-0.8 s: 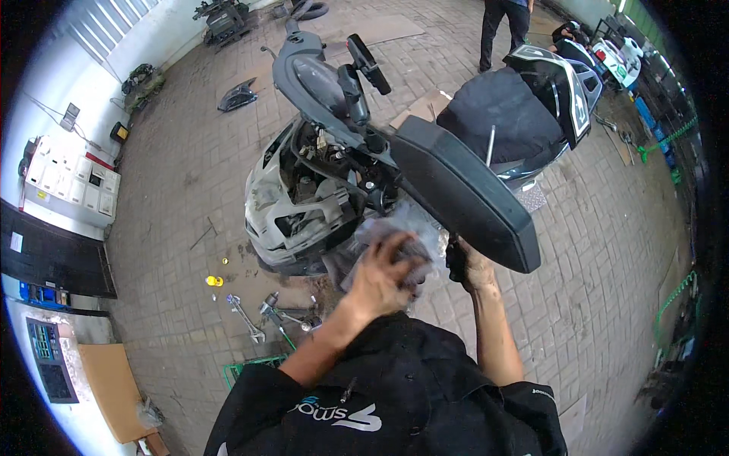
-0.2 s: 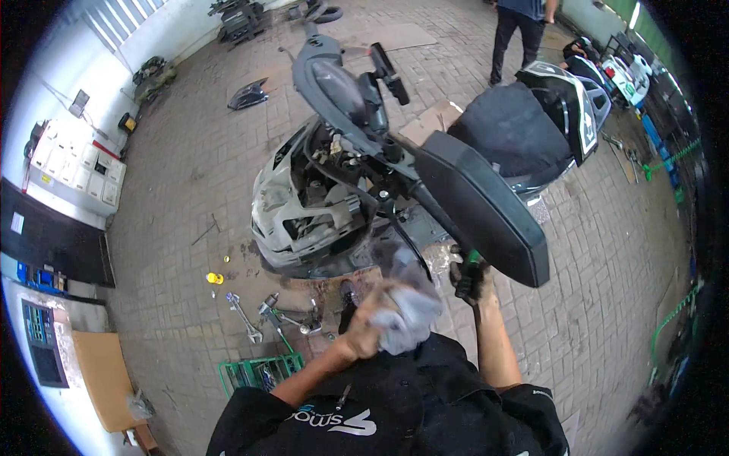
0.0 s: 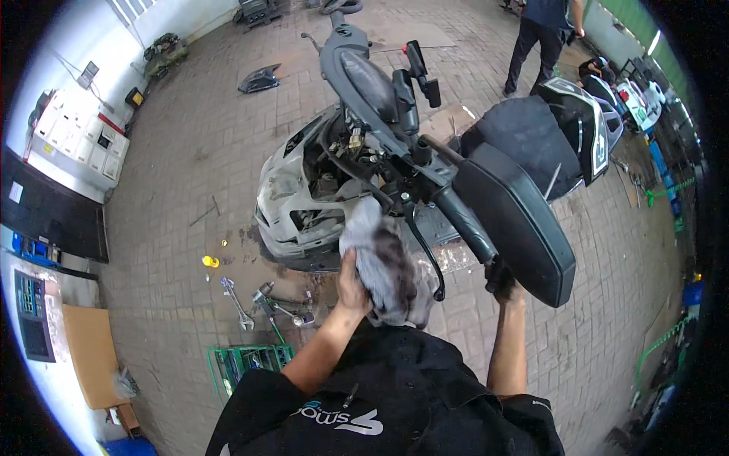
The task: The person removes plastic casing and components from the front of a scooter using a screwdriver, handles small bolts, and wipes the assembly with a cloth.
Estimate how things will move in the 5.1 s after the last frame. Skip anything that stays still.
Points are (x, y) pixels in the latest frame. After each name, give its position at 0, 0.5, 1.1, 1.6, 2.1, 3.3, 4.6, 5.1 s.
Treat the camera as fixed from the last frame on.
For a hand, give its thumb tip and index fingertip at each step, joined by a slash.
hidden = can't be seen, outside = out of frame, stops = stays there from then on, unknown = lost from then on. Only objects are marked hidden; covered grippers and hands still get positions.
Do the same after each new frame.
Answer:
grey cloth: (387, 268) (389, 214) (396, 229) (396, 214) (398, 208) (401, 304) (382, 353) (379, 353)
green-handled screwdriver: (497, 277) (488, 273) (485, 280) (482, 277) (481, 274) (462, 297) (386, 348) (390, 352)
left hand: (351, 248)/(374, 235) (388, 232)/(387, 208) (394, 225)/(402, 192) (398, 220)/(400, 193) (403, 219)/(405, 192) (386, 282)/(395, 279) (351, 356)/(365, 349) (354, 360)/(365, 350)
right hand: (508, 262)/(501, 252) (492, 256)/(487, 255) (490, 256)/(492, 255) (488, 252)/(483, 258) (482, 252)/(481, 253) (458, 292)/(457, 297) (454, 212)/(441, 215) (460, 200)/(434, 226)

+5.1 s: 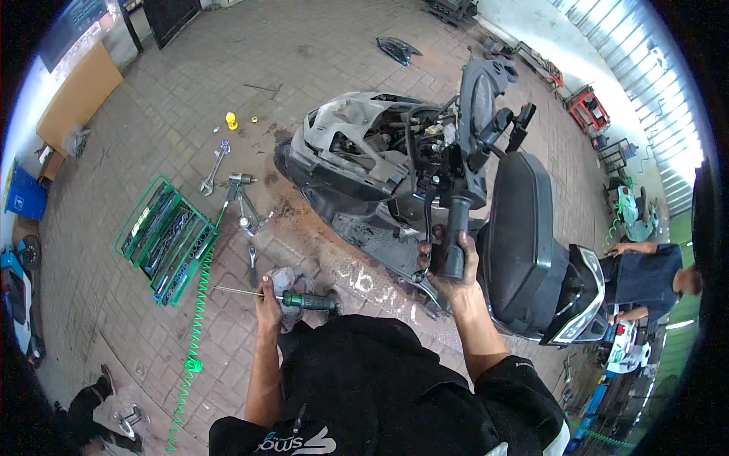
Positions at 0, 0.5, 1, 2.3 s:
grey cloth: (287, 292) (345, 275) (398, 247) (397, 257)
green-handled screwdriver: (296, 300) (354, 290) (368, 231) (365, 284)
black brake lever: (428, 236) (407, 236) (407, 236) hidden
left hand: (266, 275)/(279, 279) (329, 239)/(335, 254) (373, 188)/(390, 177) (370, 267)/(391, 250)
right hand: (470, 231)/(435, 232) (364, 301)/(362, 275) (440, 252)/(425, 239) (410, 276)/(413, 261)

